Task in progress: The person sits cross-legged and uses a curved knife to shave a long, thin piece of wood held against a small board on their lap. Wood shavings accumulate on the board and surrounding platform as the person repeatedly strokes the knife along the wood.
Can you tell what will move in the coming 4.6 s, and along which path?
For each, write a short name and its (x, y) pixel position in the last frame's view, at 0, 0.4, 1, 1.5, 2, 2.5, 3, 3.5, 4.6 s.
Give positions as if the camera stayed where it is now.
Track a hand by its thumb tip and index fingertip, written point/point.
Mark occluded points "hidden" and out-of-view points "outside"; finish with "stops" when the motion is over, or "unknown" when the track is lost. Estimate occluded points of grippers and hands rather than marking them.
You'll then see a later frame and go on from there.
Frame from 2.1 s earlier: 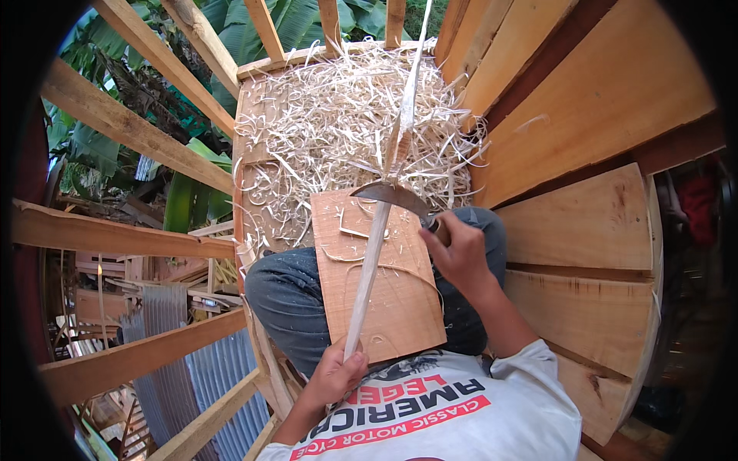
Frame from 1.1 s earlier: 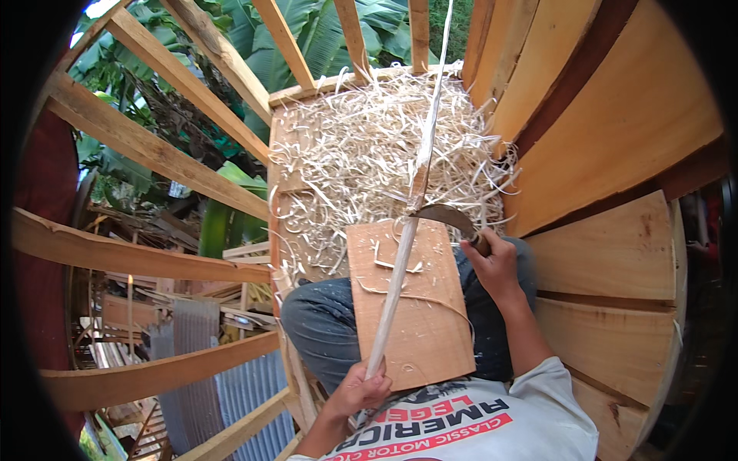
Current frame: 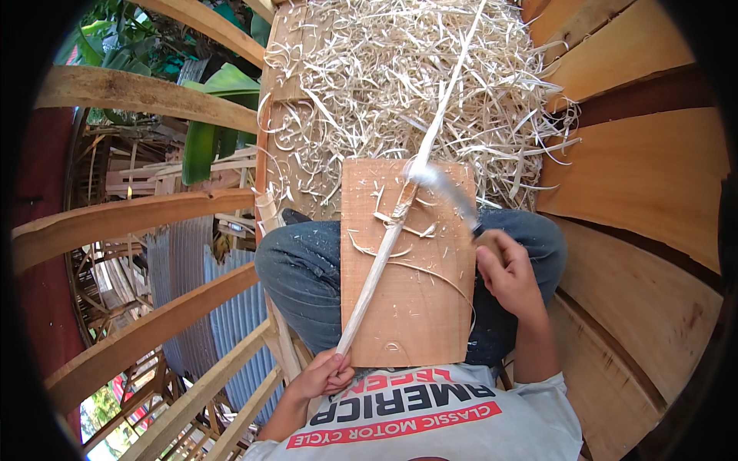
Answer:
curved knife with wooden handle: (459, 204) (406, 298) (444, 250) (439, 274) (418, 311) (409, 330) (429, 299) (417, 318) (416, 302)
long pale wooden stick with a brown knot: (412, 190) (414, 205) (430, 214) (436, 224) (433, 228) (431, 227) (433, 225) (426, 222) (418, 221)
left hand: (338, 352)/(339, 370) (341, 352)/(341, 371) (357, 359)/(368, 363) (363, 363)/(365, 365) (368, 366)/(362, 367) (369, 368)/(379, 368) (368, 368)/(378, 372) (358, 361)/(360, 379) (355, 364)/(358, 382)
right hand: (468, 270)/(467, 260) (446, 309)/(442, 290) (465, 298)/(458, 284) (458, 322)/(454, 301) (440, 337)/(452, 328) (422, 345)/(450, 341) (441, 310)/(473, 315) (431, 327)/(463, 330) (431, 317)/(462, 319)

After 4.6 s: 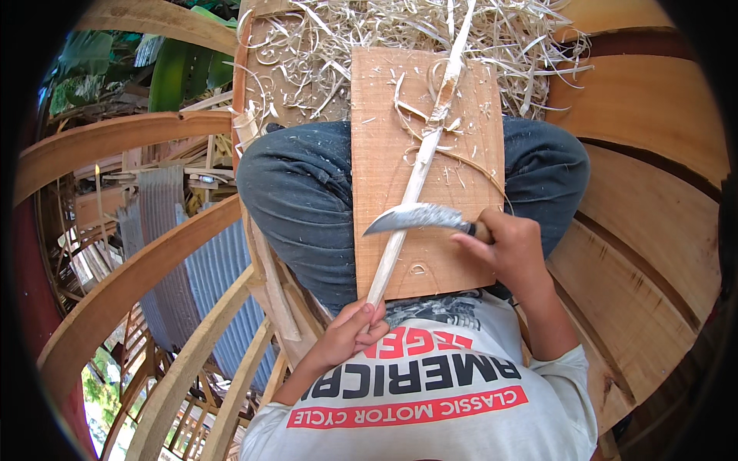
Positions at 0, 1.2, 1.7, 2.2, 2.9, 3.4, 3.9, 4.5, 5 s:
curved knife with wooden handle: (438, 217) (426, 186) (409, 219) (416, 187) (409, 212) (415, 152) (412, 162) (440, 149) (453, 124)
long pale wooden stick with a brown knot: (437, 120) (420, 129) (369, 90) (391, 83) (397, 80) (375, 74) (387, 77) (358, 63) (375, 68)
left hand: (371, 301)/(375, 324) (355, 311)/(372, 313) (342, 307)/(341, 305) (365, 312)/(354, 309) (371, 308)/(360, 306) (366, 308)/(353, 307) (369, 308)/(358, 304) (341, 301)/(339, 300) (335, 304)/(329, 301)
right hand: (458, 233)/(492, 234) (461, 187)/(495, 196) (430, 235)/(457, 222) (432, 204)/(476, 188) (423, 221)/(467, 206) (423, 170)/(470, 155) (422, 186)/(464, 174) (472, 231)/(457, 199) (475, 194)/(462, 158)

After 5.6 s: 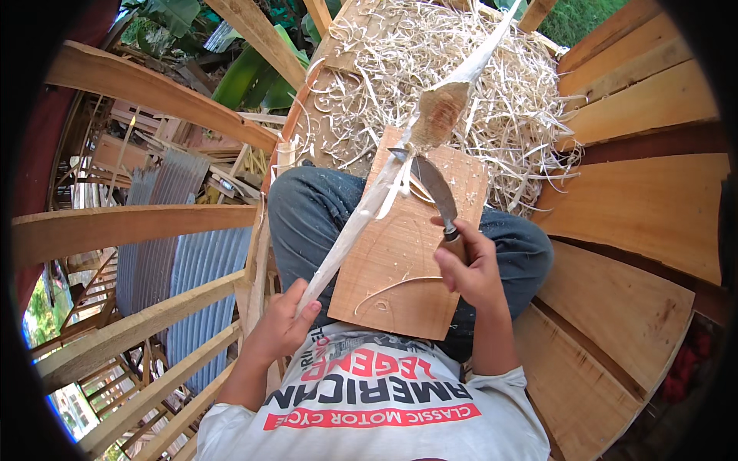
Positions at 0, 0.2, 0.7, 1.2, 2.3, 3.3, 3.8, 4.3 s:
curved knife with wooden handle: (442, 199) (434, 206) (427, 198) (396, 222) (395, 205) (398, 209) (402, 207) (405, 206)
long pale wooden stick with a brown knot: (408, 150) (407, 149) (394, 151) (393, 163) (402, 174) (391, 176) (390, 171) (396, 168)
left hand: (318, 305)/(310, 301) (319, 305)/(311, 302) (312, 307)/(306, 303) (314, 301)/(313, 298) (321, 285)/(319, 285) stops
right hand: (439, 253)/(433, 225) (447, 259)/(434, 232) (425, 245)/(428, 224) (411, 259)/(408, 243) (408, 248)/(395, 239) (410, 246)/(394, 248) stops

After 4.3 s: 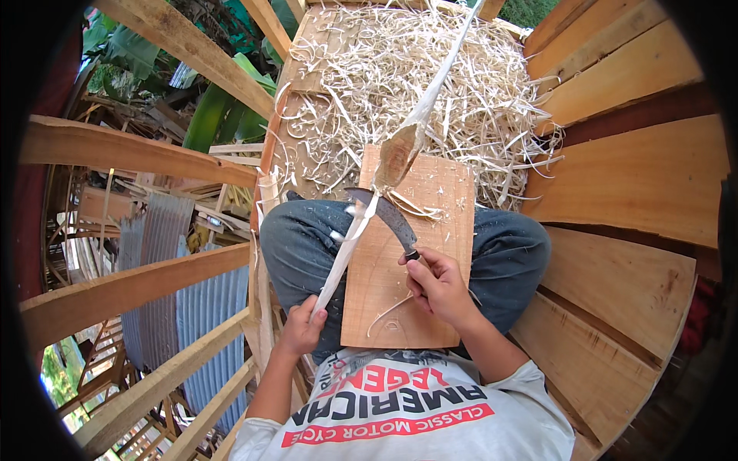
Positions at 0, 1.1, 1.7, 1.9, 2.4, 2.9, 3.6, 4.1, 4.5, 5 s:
curved knife with wooden handle: (398, 225) (390, 238) (406, 225) (406, 224) (402, 225) (402, 228) (390, 233) (404, 212) (388, 264) (409, 210)
long pale wooden stick with a brown knot: (382, 184) (380, 192) (378, 189) (379, 189) (390, 191) (386, 189) (383, 189) (397, 183) stops
right hand: (407, 265)/(397, 266) (398, 278)/(388, 282) (414, 268)/(403, 272) (416, 266)/(404, 274) (411, 274)/(401, 277) (403, 280)/(397, 285) (406, 266)/(395, 274) (416, 252)/(409, 252) (416, 282)/(412, 275) (425, 246)/(415, 244)

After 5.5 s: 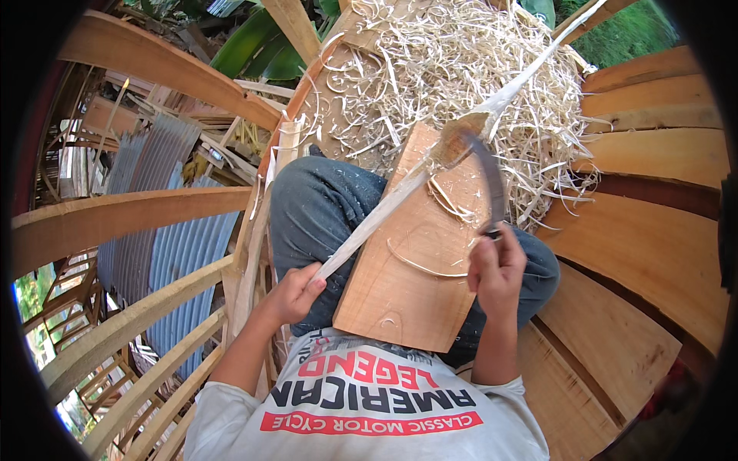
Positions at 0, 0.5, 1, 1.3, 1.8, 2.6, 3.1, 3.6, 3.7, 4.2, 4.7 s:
curved knife with wooden handle: (495, 190) (444, 203) (445, 198) (520, 191) (444, 192) (441, 188) (444, 191) (542, 196) (474, 246) (523, 235) (474, 284)
long pale wooden stick with a brown knot: (435, 164) (434, 159) (431, 158) (423, 161) (428, 152) (432, 151) (441, 159) (459, 158) (487, 163) (507, 162) (540, 178)
left hand: (324, 280)/(318, 286) (324, 280)/(320, 285) (325, 281)/(319, 287) (323, 279)/(318, 288) (324, 277)/(320, 286) (325, 278)/(320, 287) (324, 277)/(327, 286) (318, 288)/(312, 300) (327, 297)/(329, 295) (361, 318)/(353, 319) (377, 331)/(371, 327)
right hand: (477, 242)/(472, 238) (455, 243)/(458, 235) (445, 244)/(435, 240) (486, 230)/(486, 226) (443, 242)/(440, 234) (438, 234)/(433, 226) (432, 235)/(449, 219) (505, 246)/(512, 237) (452, 287)/(462, 276) (503, 278)/(526, 267) (505, 291)/(529, 288)

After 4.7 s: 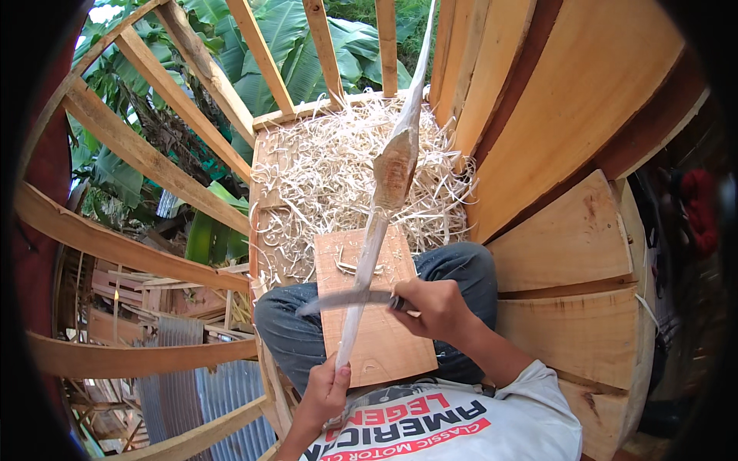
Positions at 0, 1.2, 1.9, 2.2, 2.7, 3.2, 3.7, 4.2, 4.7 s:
curved knife with wooden handle: (369, 297) (398, 249) (399, 276) (403, 271) (418, 235) (373, 291) (392, 254) (371, 269) (389, 247)
long pale wooden stick with a brown knot: (382, 211) (385, 202) (388, 200) (388, 204) (393, 221) (378, 205) (366, 198) (370, 206) (378, 217)
left hand: (346, 366)/(349, 370) (356, 346)/(357, 354) (363, 346)/(362, 352) (367, 353)/(364, 359) (370, 372)/(369, 372) (362, 362)/(361, 363) (360, 355)/(359, 362) (353, 356)/(349, 359) (352, 359)/(349, 364)
right hand: (400, 289)/(410, 275) (407, 268)/(418, 260) (406, 287)/(431, 287) (409, 277)/(449, 277) (420, 246)/(460, 248) (385, 299)/(416, 295) (404, 263)/(429, 265) (388, 284)/(410, 279) (400, 258)/(432, 261)

